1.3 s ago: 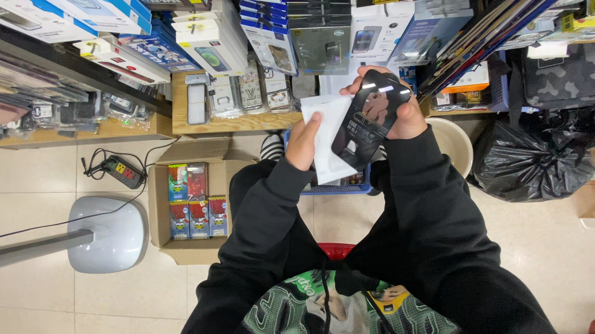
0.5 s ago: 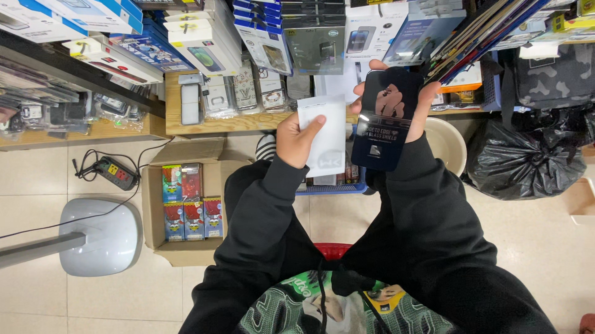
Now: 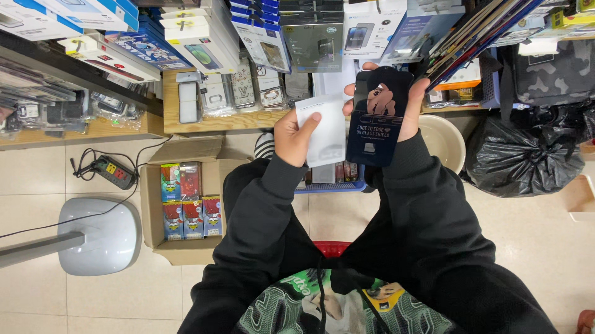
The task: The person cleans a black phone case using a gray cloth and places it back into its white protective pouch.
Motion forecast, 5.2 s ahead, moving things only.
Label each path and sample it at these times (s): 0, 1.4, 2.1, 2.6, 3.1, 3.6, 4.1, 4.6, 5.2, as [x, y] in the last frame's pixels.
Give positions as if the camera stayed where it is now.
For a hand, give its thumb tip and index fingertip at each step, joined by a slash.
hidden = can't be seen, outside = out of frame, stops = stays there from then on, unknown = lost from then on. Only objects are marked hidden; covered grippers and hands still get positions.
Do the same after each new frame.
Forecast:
black glass screen protector with gorilla print: [378, 117] [383, 111] [374, 103] [355, 113] [355, 106] hidden hidden hidden hidden
white protective pouch: [323, 130] [345, 157] [349, 167] [345, 163] [341, 154] [327, 141] [329, 133] [320, 124] [327, 101]
left hand: [319, 112]/[318, 117] [350, 152]/[347, 151] [356, 150]/[348, 156] [347, 138]/[333, 143] [327, 119]/[329, 118] [308, 109]/[309, 108] [334, 125]/[326, 115] [321, 115]/[314, 107] [306, 102]/[296, 88]
right hand: [428, 85]/[367, 65] [427, 79]/[360, 81] [418, 67]/[369, 55] [391, 85]/[349, 66] [393, 80]/[357, 58] [342, 111]/[322, 92] [336, 113]/[331, 94] [326, 119]/[326, 100] [343, 93]/[358, 87]

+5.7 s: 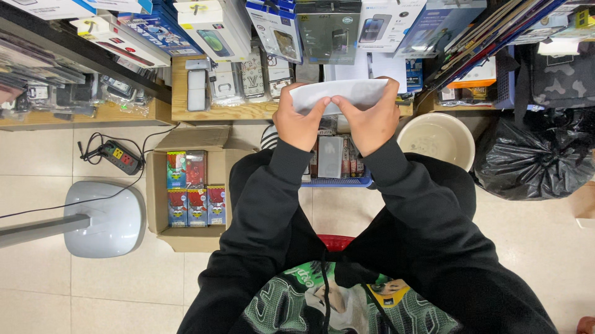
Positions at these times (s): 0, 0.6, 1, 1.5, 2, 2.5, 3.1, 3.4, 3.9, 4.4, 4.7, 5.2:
white protective pouch: [338, 95] [333, 90] [331, 88] [331, 90] [338, 95] [337, 95] [335, 87] [334, 86] [334, 92] [335, 87] [336, 86] [330, 83]
left hand: [328, 99]/[306, 85] [304, 90]/[295, 73] [302, 87]/[292, 69] [285, 84]/[293, 72] [329, 97]/[307, 89] [329, 99]/[305, 97] [304, 89]/[304, 90] [305, 88]/[303, 82] [299, 90]/[299, 79] [301, 90]/[299, 82] [300, 90]/[300, 78] [305, 94]/[295, 57]
right hand: [337, 98]/[378, 81] [355, 89]/[363, 80] [355, 86]/[361, 74] [352, 93]/[357, 85] [342, 100]/[371, 89] [338, 101]/[378, 95] [373, 86]/[375, 84] [367, 82]/[368, 82] [370, 88]/[361, 82] [373, 81]/[370, 82] [382, 78]/[355, 80] [349, 101]/[347, 77]

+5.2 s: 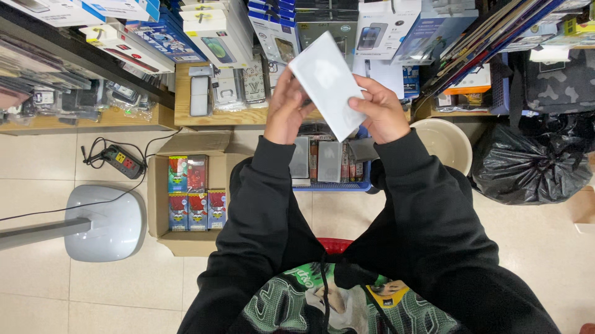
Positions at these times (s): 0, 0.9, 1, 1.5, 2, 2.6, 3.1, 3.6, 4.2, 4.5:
white protective pouch: [329, 86] [335, 107] [333, 108] [334, 103] [333, 105] [332, 105] [332, 108] [333, 108] [333, 152] [331, 163]
left hand: [305, 96]/[296, 61] [329, 108]/[327, 98] [327, 108]/[326, 96] [332, 105]/[326, 94] [334, 106]/[327, 96] [334, 107]/[326, 99] [335, 109]/[326, 100] [334, 107]/[327, 99] [284, 94]/[277, 81] [295, 97]/[291, 84]
right hand: [348, 104]/[346, 81] [340, 110]/[340, 109] [342, 111]/[340, 109] [337, 109]/[338, 109] [338, 108]/[340, 110] [337, 109]/[338, 110] [338, 110]/[336, 108] [338, 111]/[335, 107] [334, 151]/[334, 148] [335, 166]/[335, 163]

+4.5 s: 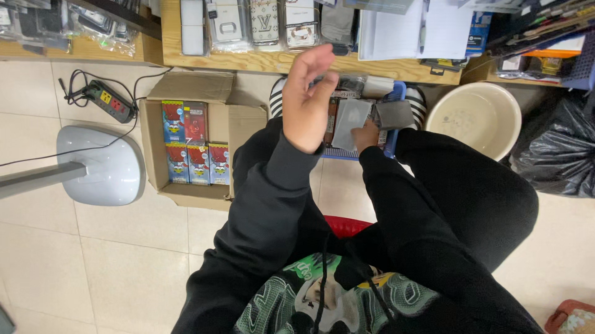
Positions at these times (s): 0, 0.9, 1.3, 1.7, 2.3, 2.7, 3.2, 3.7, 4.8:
white protective pouch: [315, 119] [315, 119] [315, 119] [315, 119] [317, 117] [337, 72] [364, 49] [344, 77] [387, 144]
left hand: [332, 74]/[328, 51] [425, 221]/[420, 205] [420, 217]/[415, 198] [415, 205]/[414, 186] [412, 195]/[410, 178] [351, 82]/[352, 74] [306, 52]/[350, 16] [306, 65]/[384, 53] [398, 120]/[442, 140]
right hand: [356, 131]/[357, 127] [321, 120]/[337, 108] [317, 131]/[327, 131] [321, 129]/[327, 130] [330, 130]/[335, 130] [362, 107]/[363, 103] [377, 114]/[377, 101] [352, 131]/[347, 134] [445, 91]/[446, 101]

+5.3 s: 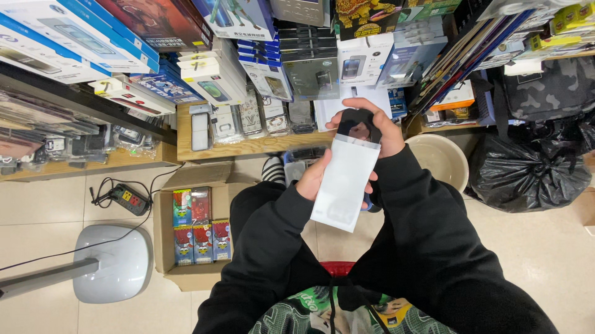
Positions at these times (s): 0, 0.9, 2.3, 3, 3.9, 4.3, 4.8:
white protective pouch: [344, 183] [333, 193] [305, 163] [287, 159] [319, 175] [308, 156] [304, 155]
black glass screen protector with gorilla print: [356, 132] [339, 163] [305, 144] [285, 135] [324, 158] [309, 138] [304, 138]
left hand: [330, 147]/[372, 160] [317, 140]/[362, 155] [277, 123]/[311, 121] [257, 123]/[296, 111] [304, 143]/[335, 139] [290, 121]/[320, 115] [276, 116]/[311, 112]
right hand: [379, 114]/[342, 102] [356, 111]/[326, 117] [312, 183]/[295, 149] [301, 209]/[282, 185] [341, 161]/[324, 125] [321, 178]/[306, 137] [305, 192]/[286, 164]

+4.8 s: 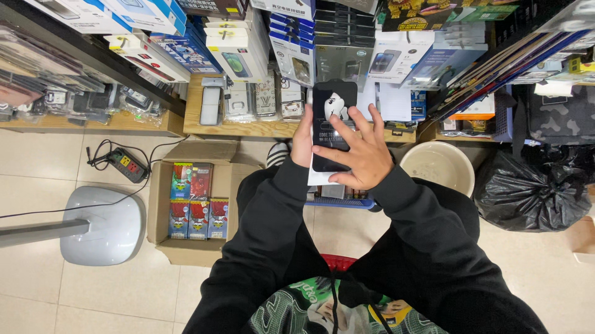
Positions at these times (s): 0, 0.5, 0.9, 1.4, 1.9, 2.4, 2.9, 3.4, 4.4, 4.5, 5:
white protective pouch: [327, 144] [345, 162] [345, 157] [343, 156] [340, 152] [315, 131] [320, 137] [316, 133] [310, 136] [313, 136] [321, 144]
black glass screen protector with gorilla print: [333, 126] [353, 144] [350, 142] [345, 138] [334, 144] [308, 123] [319, 125] [316, 129] [308, 124] [312, 124] [330, 136]
left hand: [308, 99]/[345, 100] [333, 120]/[355, 116] [329, 118]/[370, 129] [323, 114]/[364, 119] [321, 112]/[349, 111] [293, 98]/[324, 94] [291, 98]/[308, 73] [288, 101]/[310, 77] [278, 97]/[297, 75] [282, 96]/[299, 75] [313, 105]/[322, 88]
right hand: [327, 183]/[311, 151] [351, 155]/[339, 115] [383, 135]/[378, 90] [369, 135]/[373, 90] [357, 171]/[349, 118] [338, 211]/[320, 169] [378, 171]/[357, 133] [314, 205]/[303, 177] [349, 192]/[335, 159] [343, 195]/[331, 162] [337, 186]/[322, 156]

